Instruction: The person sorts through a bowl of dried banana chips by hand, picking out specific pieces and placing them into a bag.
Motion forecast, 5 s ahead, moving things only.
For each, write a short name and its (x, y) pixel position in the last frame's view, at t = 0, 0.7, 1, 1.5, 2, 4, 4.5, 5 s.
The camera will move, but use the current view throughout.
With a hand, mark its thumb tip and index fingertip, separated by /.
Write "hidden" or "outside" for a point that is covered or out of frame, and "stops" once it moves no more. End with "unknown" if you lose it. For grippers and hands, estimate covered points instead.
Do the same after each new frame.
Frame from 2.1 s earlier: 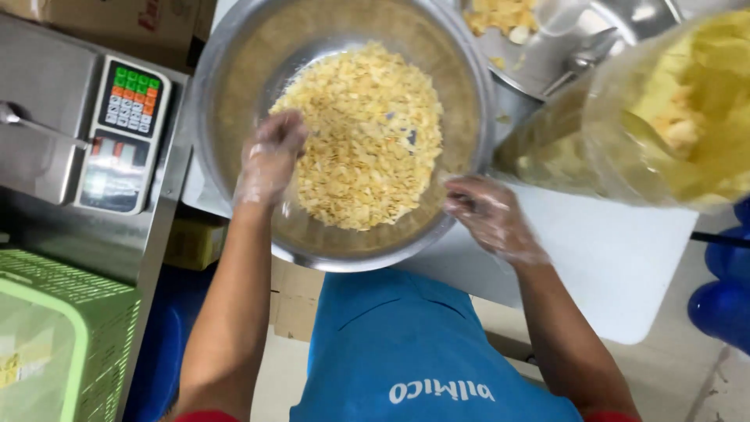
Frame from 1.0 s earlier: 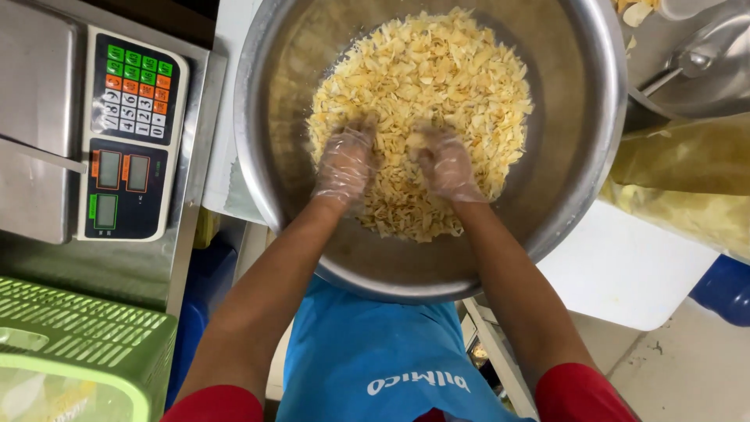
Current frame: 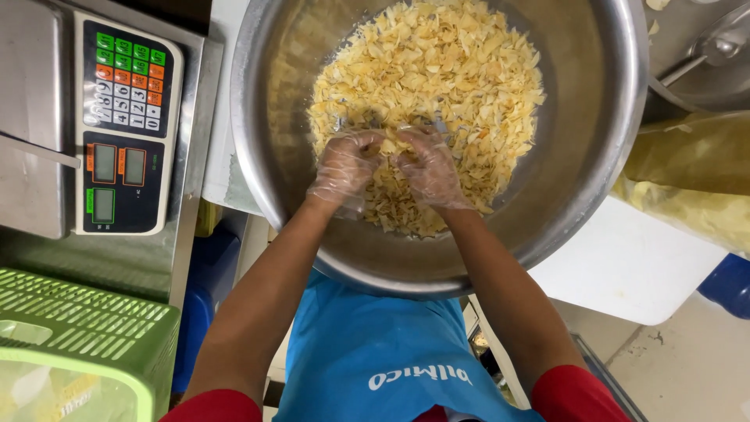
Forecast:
handful of banana chips: (390, 144) (539, 194) outside hidden hidden hidden hidden hidden
left hand: (382, 152)/(388, 137) (537, 204)/(562, 172) outside outside (354, 172)/(349, 159) (392, 99)/(379, 86) (394, 114)/(382, 77) (393, 91)/(390, 74)
right hand: (389, 160)/(393, 137) (533, 205)/(556, 180) outside outside (479, 136)/(482, 103) (411, 93)/(438, 39) (407, 82)/(428, 38) (434, 61)/(437, 59)

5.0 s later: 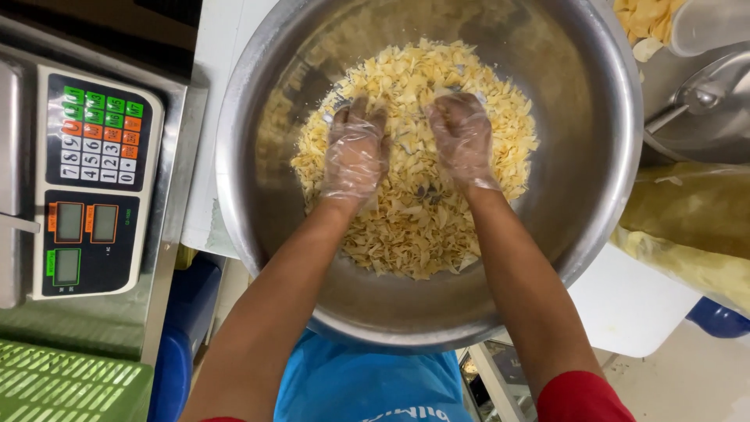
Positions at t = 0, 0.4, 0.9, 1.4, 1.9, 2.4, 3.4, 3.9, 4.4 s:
handful of banana chips: (451, 111) (555, 172) outside hidden hidden hidden hidden hidden hidden
left hand: (386, 138)/(382, 121) (380, 144)/(381, 126) (371, 144)/(379, 140) (361, 160)/(352, 147) (359, 212)/(346, 203) (346, 201)/(358, 206) (369, 172)/(350, 149) (389, 168)/(374, 144) (378, 154)/(384, 147)
right hand: (428, 108)/(431, 105) (575, 155)/(571, 155) outside outside (447, 204)/(465, 162) (395, 221)/(392, 183) (456, 129)/(461, 118) (415, 116)/(430, 87) (402, 136)/(414, 94)

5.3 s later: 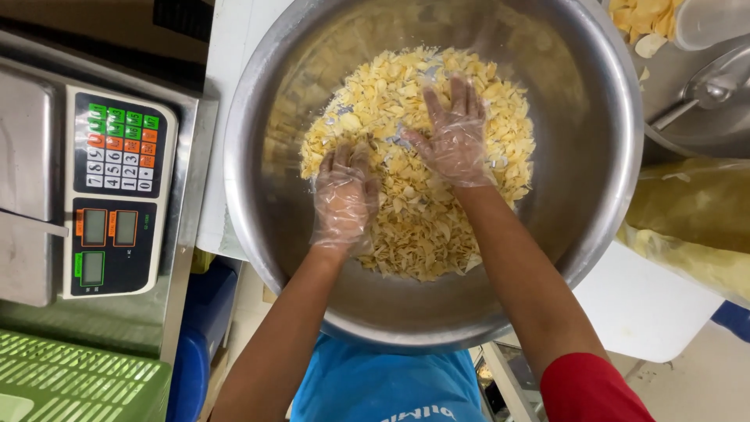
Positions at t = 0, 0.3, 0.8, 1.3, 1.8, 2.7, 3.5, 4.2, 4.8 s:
handful of banana chips: hidden (455, 115) (513, 198) (561, 227) outside hidden hidden hidden hidden
left hand: (375, 179)/(365, 148) (368, 202)/(350, 174) (382, 248)/(364, 221) (399, 280)/(385, 262) (413, 305)/(403, 306) (356, 264)/(333, 300) (393, 224)/(384, 188) (387, 217)/(385, 230) (403, 218)/(396, 217)
right hand: (408, 129)/(427, 86) (435, 117)/(447, 95) (514, 178)/(515, 171) (552, 217)/(557, 199) outside (498, 269)/(498, 249) (453, 232)/(456, 227) (463, 231)/(458, 210) (414, 235)/(423, 206)

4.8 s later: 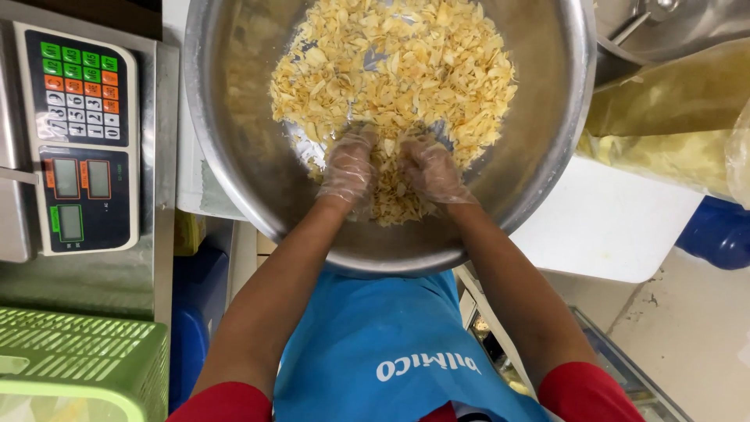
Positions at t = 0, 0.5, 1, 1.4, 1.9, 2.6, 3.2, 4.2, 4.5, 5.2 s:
left hand: (382, 154)/(375, 154) (389, 153)/(386, 146) (329, 117)/(342, 87) (337, 123)/(340, 133) (345, 108)/(346, 117) (342, 110)/(343, 123) (351, 127)/(349, 130) (339, 144)/(340, 143) (338, 146)/(343, 144) (340, 140)/(345, 137)
right hand: (395, 171)/(400, 142) (375, 160)/(380, 133) (364, 180)/(366, 135) (402, 145)/(400, 137) (452, 98)/(461, 70) (432, 138)/(435, 105) (434, 126)/(432, 106) (433, 147)/(439, 113) (430, 145)/(443, 108) (455, 119)/(459, 103)

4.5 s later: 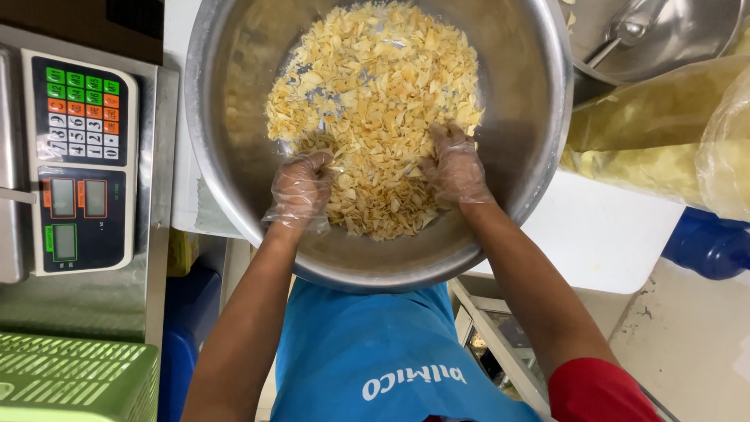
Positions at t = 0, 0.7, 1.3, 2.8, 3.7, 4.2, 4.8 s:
small bunch of banana chips: hidden (457, 131) (485, 149) hidden hidden hidden hidden
right hand: (420, 163)/(431, 128) (443, 139)/(446, 123) (483, 140)/(492, 126) (432, 216)/(430, 205) (456, 147)/(445, 136) (424, 160)/(419, 152) (424, 180)/(415, 148)

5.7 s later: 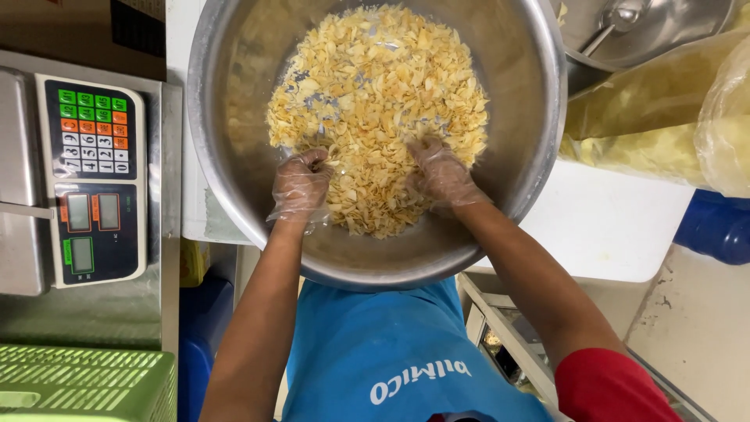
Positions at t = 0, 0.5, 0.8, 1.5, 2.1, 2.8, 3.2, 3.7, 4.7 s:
small bunch of banana chips: hidden hidden hidden hidden hidden (434, 145) (474, 144) outside hidden
left hand: (328, 165)/(328, 154) (328, 166)/(328, 155) (328, 164)/(329, 153) (330, 165)/(330, 154) (331, 167)/(331, 156) (330, 163)/(330, 153) (337, 172)/(333, 156) (339, 177)/(335, 165) (377, 199)/(366, 167)
right hand: (407, 180)/(405, 147) (409, 172)/(424, 127) (410, 179)/(421, 133) (410, 178)/(412, 131) (418, 187)/(408, 145) (425, 160)/(426, 140) (467, 151)/(479, 131) outside (410, 203)/(404, 174)

